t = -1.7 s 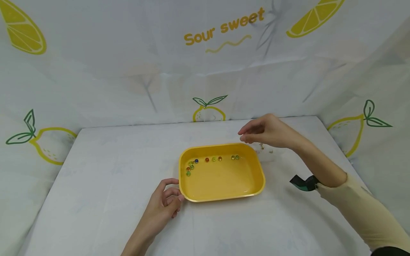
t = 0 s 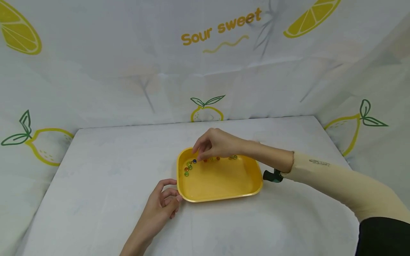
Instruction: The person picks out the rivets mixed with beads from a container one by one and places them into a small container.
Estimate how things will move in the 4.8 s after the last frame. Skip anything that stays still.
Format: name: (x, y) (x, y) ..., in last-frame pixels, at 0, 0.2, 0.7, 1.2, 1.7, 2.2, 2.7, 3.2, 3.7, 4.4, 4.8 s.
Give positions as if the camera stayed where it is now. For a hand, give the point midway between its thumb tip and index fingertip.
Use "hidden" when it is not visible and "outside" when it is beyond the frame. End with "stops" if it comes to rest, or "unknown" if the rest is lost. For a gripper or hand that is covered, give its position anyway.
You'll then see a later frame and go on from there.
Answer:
right hand: (200, 159) (198, 161) (197, 164) (196, 165) (195, 166) (196, 166) (201, 172) (207, 175) (212, 177) (212, 175) (212, 167)

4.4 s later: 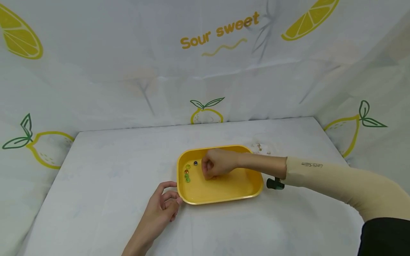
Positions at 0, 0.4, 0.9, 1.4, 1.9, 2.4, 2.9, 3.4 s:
small metal rivet: hidden (206, 169) (209, 160) (228, 149) (253, 141) (264, 141) stops
right hand: (212, 177) (212, 169) (215, 163) (234, 151) (260, 141) (271, 141) (274, 143) (273, 145)

